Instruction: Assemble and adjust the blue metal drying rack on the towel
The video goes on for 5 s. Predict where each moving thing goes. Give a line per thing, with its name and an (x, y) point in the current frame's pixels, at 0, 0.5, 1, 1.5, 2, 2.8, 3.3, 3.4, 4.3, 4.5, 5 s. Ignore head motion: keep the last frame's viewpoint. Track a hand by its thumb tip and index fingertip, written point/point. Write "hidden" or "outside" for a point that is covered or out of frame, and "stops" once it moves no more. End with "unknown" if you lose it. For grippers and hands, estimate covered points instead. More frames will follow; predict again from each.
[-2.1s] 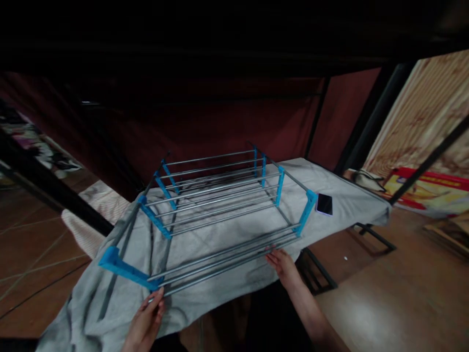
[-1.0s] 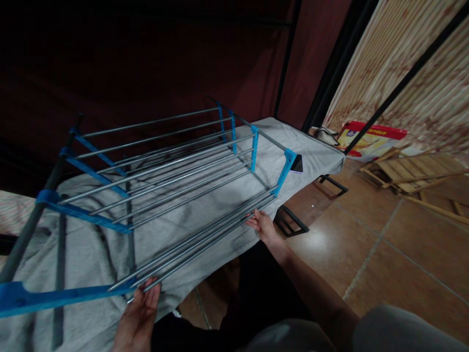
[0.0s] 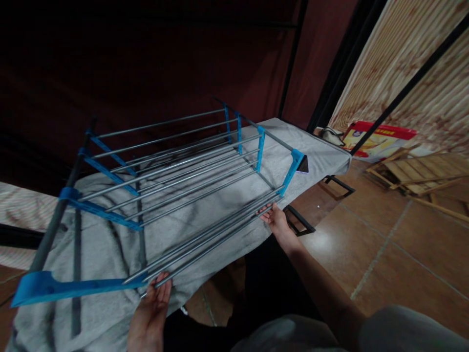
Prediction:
left hand: (155, 287)/(154, 281) (156, 286)/(155, 282) (153, 285)/(156, 281) (160, 281)/(159, 278) stops
right hand: (273, 200)/(269, 207) (273, 201)/(270, 208) (258, 210)/(262, 210) (258, 211)/(262, 212) (258, 212)/(267, 215) (258, 211)/(264, 213) (258, 211)/(264, 214) (258, 210)/(265, 214) (257, 208)/(264, 213) (256, 208)/(264, 213) (256, 212)/(263, 216)

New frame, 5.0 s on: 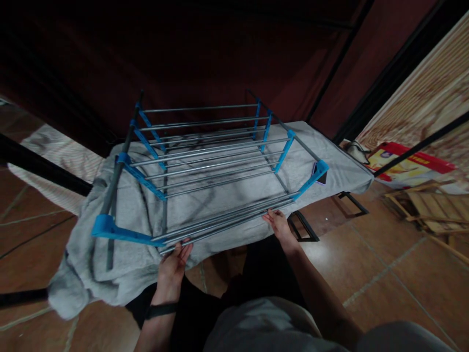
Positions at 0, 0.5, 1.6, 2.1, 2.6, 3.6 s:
left hand: (181, 247)/(179, 242) (183, 242)/(181, 244) (184, 254)/(186, 246) (183, 255)/(194, 242) (185, 253)/(195, 246) (176, 254)/(185, 243)

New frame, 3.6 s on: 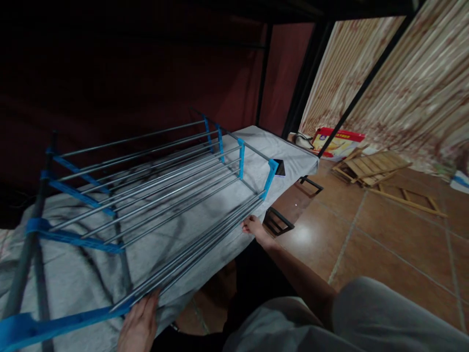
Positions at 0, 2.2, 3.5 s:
silver metal rod: (205, 255) (186, 189) (218, 241)
left hand: (152, 311)/(162, 292) (168, 299)/(166, 288) (168, 292)/(176, 276)
right hand: (243, 220)/(245, 220) (238, 212)/(233, 209) (252, 213)/(258, 214)

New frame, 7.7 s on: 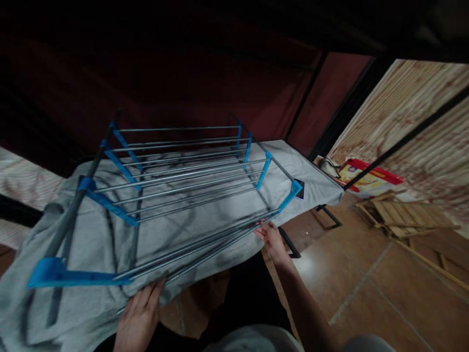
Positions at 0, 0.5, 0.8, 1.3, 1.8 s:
silver metal rod: (213, 254) (217, 243) (214, 241) (213, 239) (194, 245)
right hand: (260, 222)/(264, 225) (267, 209)/(269, 212) (268, 208)/(269, 211) (244, 228)/(243, 225) (202, 245)/(186, 245)

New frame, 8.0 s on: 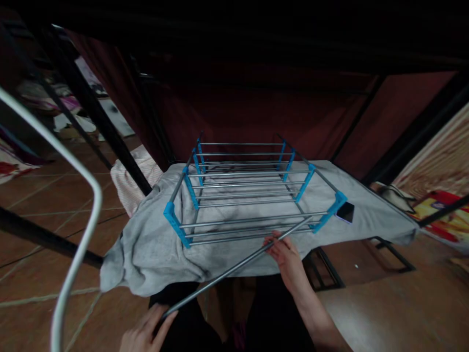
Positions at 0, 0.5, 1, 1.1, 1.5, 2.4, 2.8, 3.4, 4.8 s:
gray metal rod: (242, 263) (241, 264) (233, 261) (232, 261) (238, 263) (260, 247) (268, 248) (252, 248) (249, 244)
right hand: (275, 239)/(274, 235) (300, 241)/(306, 247) (287, 240)/(293, 244) (286, 241)/(291, 245) (293, 242)/(299, 246) (300, 240)/(304, 239) (303, 243)/(307, 240) (297, 242)/(301, 240) (294, 240)/(297, 239)

